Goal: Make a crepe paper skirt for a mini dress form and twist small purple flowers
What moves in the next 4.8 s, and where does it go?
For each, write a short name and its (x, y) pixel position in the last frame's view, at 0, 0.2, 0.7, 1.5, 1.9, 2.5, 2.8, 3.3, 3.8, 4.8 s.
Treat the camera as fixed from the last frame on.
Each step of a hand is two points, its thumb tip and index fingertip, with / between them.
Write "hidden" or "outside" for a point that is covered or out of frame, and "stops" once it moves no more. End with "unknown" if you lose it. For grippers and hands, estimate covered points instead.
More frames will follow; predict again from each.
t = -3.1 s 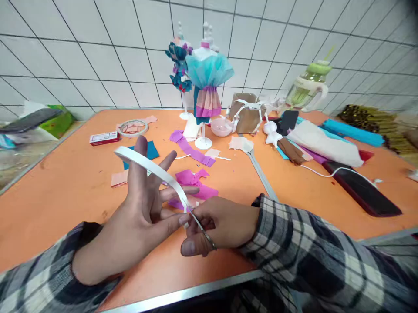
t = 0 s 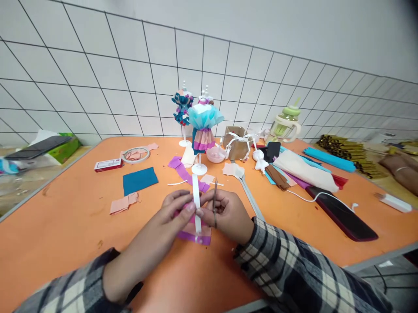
white double-sided tape roll: (197, 197) (197, 202) (180, 199) (184, 199) (188, 198) (184, 198) (186, 199) (182, 194) (181, 193) (174, 187)
small metal scissors: (215, 202) (215, 199) (216, 199) (209, 211) (207, 215) (209, 213) (217, 202) (210, 208) stops
left hand: (198, 201)/(202, 200) (203, 216)/(209, 240) (185, 203)/(186, 224) (195, 218)/(192, 196) (196, 212)/(198, 198) (193, 212)/(196, 199) (194, 215)/(198, 199) (195, 217)/(188, 178) (196, 215)/(189, 180) (190, 206)/(178, 172)
right hand: (189, 218)/(196, 209) (193, 214)/(201, 208) (192, 212)/(199, 209) (197, 218)/(198, 217) (193, 223)/(194, 221) (192, 225)/(197, 220) (194, 224)/(200, 217) (191, 236)/(197, 221) (191, 230)/(198, 221) (197, 224)/(199, 216)

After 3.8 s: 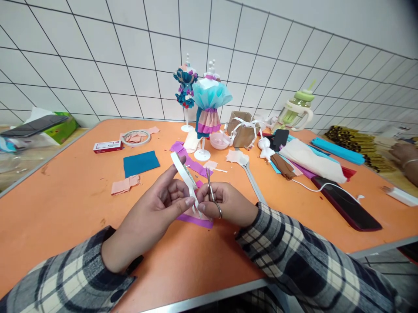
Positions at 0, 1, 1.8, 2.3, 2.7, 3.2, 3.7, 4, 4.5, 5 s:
white double-sided tape roll: (184, 175) (176, 168) (163, 163) (171, 167) (177, 171) (179, 170) (181, 172) (179, 171) (177, 168) (183, 176)
small metal scissors: (212, 192) (215, 194) (228, 182) (209, 221) (209, 222) (206, 222) (207, 225) (206, 223) (205, 222) (212, 222)
left hand: (200, 197)/(192, 162) (194, 188)/(180, 154) (191, 193)/(165, 148) (193, 200)/(177, 154) (193, 205)/(180, 157) (194, 206)/(182, 156) (196, 208)/(186, 160) (196, 208)/(186, 159) (196, 205)/(185, 157) (197, 210)/(187, 157)
right hand: (194, 212)/(201, 204) (200, 206)/(202, 200) (208, 193)/(204, 195) (194, 256)/(209, 245) (194, 259)/(208, 239) (188, 251)/(206, 231) (187, 259)/(206, 238) (186, 253)/(205, 242) (184, 250)/(201, 246) (195, 249)/(206, 241)

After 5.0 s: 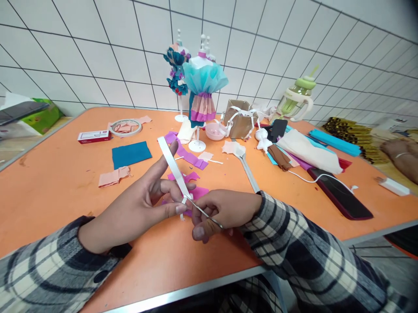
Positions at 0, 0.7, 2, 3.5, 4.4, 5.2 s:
white double-sided tape roll: (172, 166) (148, 172) (142, 176) (137, 174) (146, 175) (150, 179)
small metal scissors: (204, 214) (202, 215) (201, 228) (221, 220) (202, 226) (199, 223)
left hand: (188, 202)/(177, 147) (182, 180)/(187, 169) (172, 197)/(170, 203) (162, 187)/(161, 189) (175, 193)/(175, 195) (184, 198)/(182, 203)
right hand: (185, 242)/(199, 234) (191, 248)/(193, 238) (186, 279)/(197, 256) (245, 272)/(233, 273) (184, 269)/(201, 251) (180, 262)/(198, 249)

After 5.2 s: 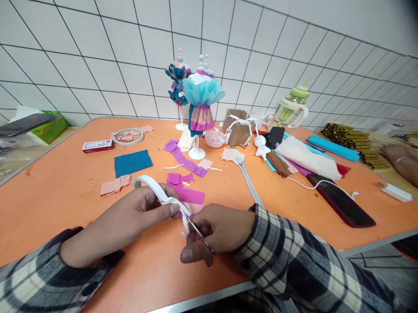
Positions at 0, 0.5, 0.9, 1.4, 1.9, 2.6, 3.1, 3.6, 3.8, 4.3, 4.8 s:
white double-sided tape roll: (151, 188) (148, 187) (147, 188) (145, 188) (133, 180) (140, 185) (141, 186) (148, 189) (149, 190) (150, 190) (147, 188)
small metal scissors: (199, 232) (198, 232) (199, 233) (199, 239) (205, 244) (208, 231) (207, 235) (206, 239) (205, 239) (202, 237) (200, 234)
crumpled magenta crepe paper scrap: (180, 179) (180, 179) (180, 179) (180, 179) (180, 179) (180, 179) (180, 179) (176, 180) (170, 186) hidden hidden
right hand: (179, 272)/(197, 259) (178, 270)/(200, 257) (175, 266)/(198, 254) (181, 282)/(201, 266) (186, 283)/(204, 276) (193, 275)/(212, 272) (201, 281)/(212, 274) (190, 290)/(206, 274) (188, 285)/(203, 270) (185, 286)/(200, 267) (184, 278)/(196, 258)

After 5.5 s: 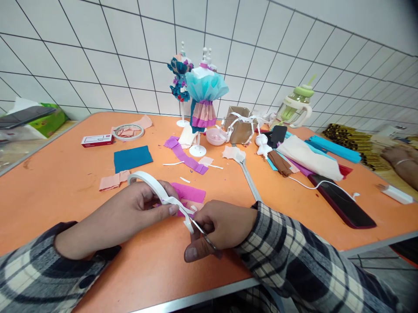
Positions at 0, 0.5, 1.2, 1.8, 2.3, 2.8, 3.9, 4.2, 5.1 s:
white double-sided tape roll: (148, 185) (146, 185) (148, 186) (148, 186) (147, 186) (115, 167) (151, 185) (157, 194) (116, 170)
small metal scissors: (202, 232) (202, 235) (203, 236) (202, 235) (202, 234) (203, 234) (205, 205) (207, 199) (217, 184)
crumpled magenta crepe paper scrap: hidden hidden hidden hidden hidden (173, 207) (177, 216) (175, 213) (170, 206)
left hand: (187, 205)/(180, 211) (180, 204)/(174, 216) (179, 206)/(177, 216) (178, 206)/(175, 215) (177, 205)/(174, 215) (153, 182)/(151, 184) (180, 203)/(172, 204) (180, 219)/(173, 215) (162, 192)/(161, 184)
right hand: (185, 273)/(202, 252) (183, 271)/(200, 257) (182, 274)/(202, 258) (179, 271)/(203, 259) (177, 267)/(202, 257) (190, 277)/(205, 264) (185, 215)/(188, 213) (192, 203)/(193, 202) (196, 199)/(200, 196)

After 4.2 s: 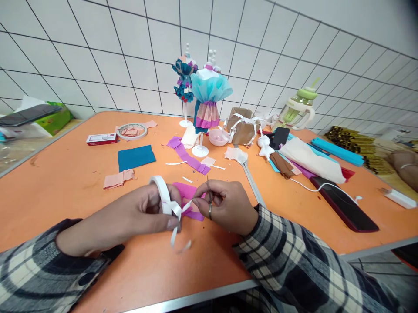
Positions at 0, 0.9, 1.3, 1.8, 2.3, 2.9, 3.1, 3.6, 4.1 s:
white double-sided tape roll: (161, 193) (122, 169) (134, 180) (144, 178) (143, 181) (151, 183) (141, 177) (150, 183) (154, 186)
small metal scissors: (210, 199) (220, 184) (219, 186) (219, 185) (215, 191) (214, 188) (218, 181) (206, 226) (205, 227)
crumpled magenta crepe paper scrap: (179, 212) (174, 205) (174, 208) (176, 205) (167, 210) (166, 208) (159, 209) (171, 213) (176, 218)
left hand: (184, 218)/(176, 214) (166, 191)/(164, 184) (168, 195)/(169, 203) (172, 197)/(172, 199) (171, 198)/(175, 198) (178, 202)/(169, 210) (172, 192)/(165, 199) (182, 201)/(174, 208) (188, 206)/(181, 213)
right hand: (195, 203)/(196, 202) (199, 199)/(203, 196) (198, 203)/(204, 200) (197, 200)/(203, 198) (196, 204)/(198, 202) (197, 198)/(199, 197) (200, 191)/(199, 184) (188, 268)/(204, 256) (188, 270)/(205, 256)

